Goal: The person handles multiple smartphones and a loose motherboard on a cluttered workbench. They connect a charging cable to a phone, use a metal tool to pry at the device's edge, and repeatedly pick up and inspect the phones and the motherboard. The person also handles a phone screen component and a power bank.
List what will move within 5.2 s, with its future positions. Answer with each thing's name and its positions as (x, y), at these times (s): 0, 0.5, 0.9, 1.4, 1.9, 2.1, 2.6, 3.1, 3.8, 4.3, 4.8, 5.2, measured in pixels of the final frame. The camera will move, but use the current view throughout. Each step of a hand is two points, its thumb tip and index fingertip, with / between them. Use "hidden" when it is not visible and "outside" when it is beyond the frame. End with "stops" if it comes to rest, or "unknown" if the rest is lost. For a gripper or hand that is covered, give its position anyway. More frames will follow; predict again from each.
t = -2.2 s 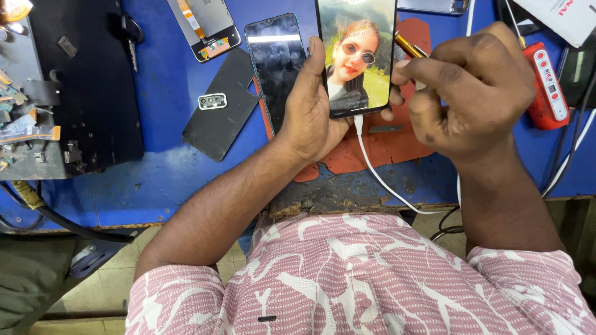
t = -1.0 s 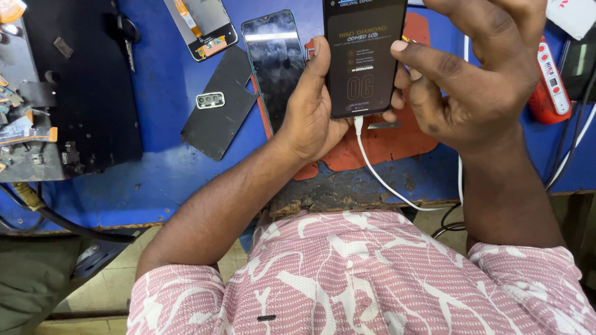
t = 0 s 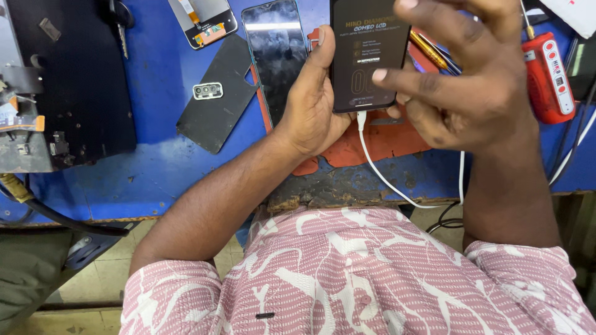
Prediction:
left hand: (318, 35)/(372, 44) (316, 33)/(378, 37) (317, 34)/(380, 41) (315, 32)/(381, 40) (314, 33)/(382, 48) (311, 33)/(384, 48) (317, 34)/(383, 47) (319, 35)/(376, 43) (314, 35)/(386, 49) stops
right hand: (410, 90)/(388, 77) (407, 72)/(394, 46) (411, 74)/(393, 52) (414, 74)/(391, 60) (437, 70)/(406, 54) (445, 69)/(411, 54) (442, 65)/(413, 50) (439, 65)/(414, 53) (426, 61)/(418, 23) (431, 58)/(420, 25) stops

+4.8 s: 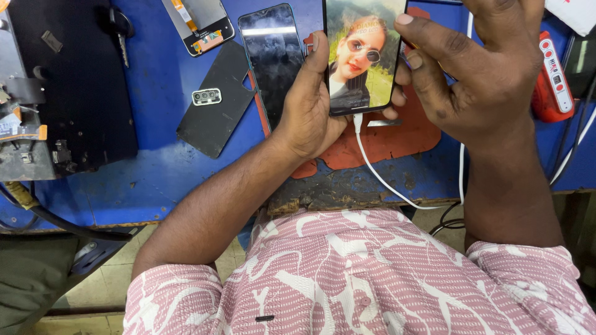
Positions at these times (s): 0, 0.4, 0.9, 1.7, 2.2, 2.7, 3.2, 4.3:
left hand: (311, 37)/(383, 51) (309, 37)/(383, 51) (317, 38)/(389, 53) (320, 42)/(378, 52) (319, 43)/(376, 51) (316, 41)/(374, 44) (315, 39)/(370, 40) (314, 43)/(377, 42)
right hand: (427, 60)/(413, 28) (426, 59)/(416, 29) (418, 43)/(432, 6) (383, 63)/(391, 15) (381, 62)/(390, 14) (388, 57)/(388, 3) (374, 80)/(390, 4) (353, 100)/outside

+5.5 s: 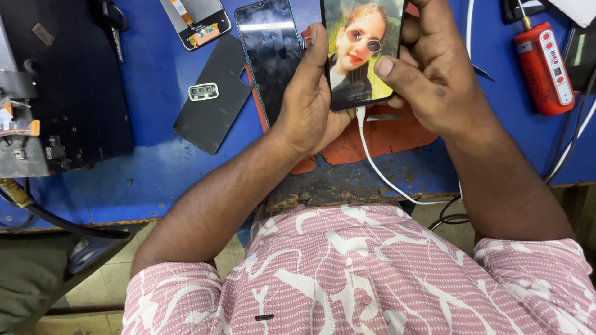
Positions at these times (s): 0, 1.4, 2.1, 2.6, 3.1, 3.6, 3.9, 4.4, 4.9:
left hand: (310, 32)/(371, 36) (313, 33)/(370, 34) (311, 32)/(383, 47) (312, 34)/(386, 46) (310, 34)/(389, 47) (313, 33)/(375, 32) (310, 32)/(387, 46) (309, 30)/(390, 45) (316, 32)/(393, 45)
right hand: (381, 61)/outside (386, 91)/(388, 54) (418, 69)/(406, 41) (429, 54)/(423, 11) (424, 61)/(417, 19) (400, 100)/(384, 87) (429, 53)/(420, 15) (431, 47)/(427, 10) (438, 33)/(440, 6)

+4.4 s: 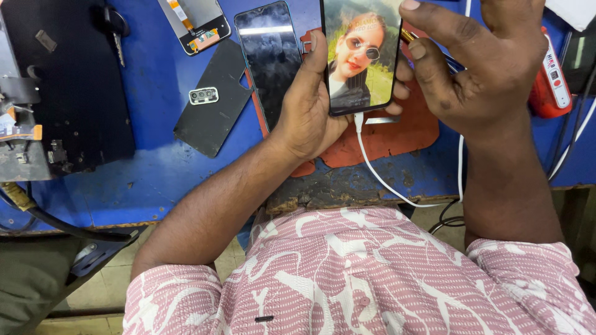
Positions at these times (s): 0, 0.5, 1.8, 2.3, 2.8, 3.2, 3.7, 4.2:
black smartphone with printed screen film: (361, 45) (363, 43) (415, 27) (492, 10) outside outside outside outside
blue-edged smartphone: (268, 59) (268, 59) (268, 59) (268, 59) (268, 59) (284, 71) (309, 30) (333, 50)
white charging cable: (389, 188) (391, 190) (407, 188) (465, 158) (509, 134) (542, 109) stops
left hand: (307, 36)/(385, 50) (313, 38)/(388, 51) (341, 42)/(371, 7) outside (273, 77)/(267, 35) (287, 83)/outside outside (305, 23)/outside
right hand: (424, 52)/(420, 17) (431, 38)/(431, 13) (432, 26)/outside unknown

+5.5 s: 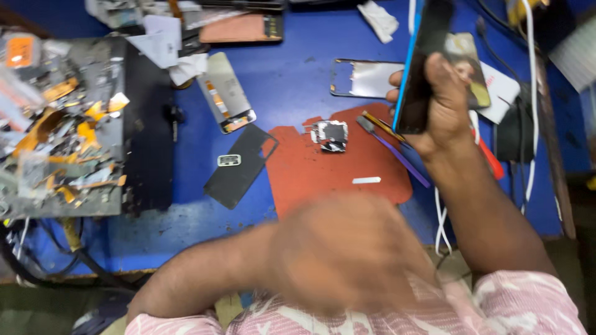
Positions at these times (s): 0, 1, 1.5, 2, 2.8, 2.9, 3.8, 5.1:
blue-edged smartphone: (421, 63) (370, 103) (367, 83) (367, 83) (361, 86) (352, 88) (340, 105) (353, 108)
left hand: (382, 288)/(411, 270) (320, 129)/(326, 117) (331, 142)/(329, 107) (331, 149)/(333, 109) (326, 137)/(325, 97) (321, 125)/(313, 82) (324, 121)/(320, 70) (335, 121)/(349, 98)
right hand: (442, 54)/(414, 68) (385, 83)/(361, 90) (365, 102)/(365, 84) (365, 104)/(365, 91) (369, 102)/(364, 85) (360, 104)/(359, 86) (358, 119)/(341, 79) (376, 98)/(340, 97)

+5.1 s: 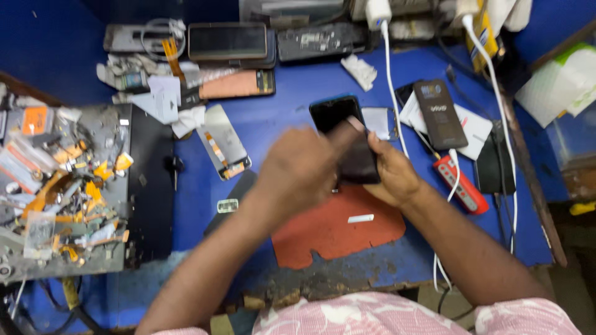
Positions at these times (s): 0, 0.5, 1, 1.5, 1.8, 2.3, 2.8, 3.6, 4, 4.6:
blue-edged smartphone: (348, 140) (368, 120) (364, 123) (354, 147) (355, 152) (355, 155) (355, 157) (353, 155) (351, 155) (340, 147)
left hand: (331, 156)/(342, 135) (346, 207)/(359, 165) (351, 176)/(360, 124) (311, 158)/(309, 137) (317, 167)/(309, 124) (319, 169)/(311, 126) (321, 171)/(313, 129) (321, 171)/(311, 129) (320, 169)/(311, 129) (306, 158)/(303, 124)
right hand: (369, 131)/(335, 129) (398, 106)/(347, 105) (394, 110)/(348, 108) (367, 140)/(341, 118) (361, 139)/(330, 126) (361, 141)/(332, 133) (362, 143)/(333, 134) (361, 143)/(332, 132) (361, 142)/(332, 130) (341, 161)/(340, 119)

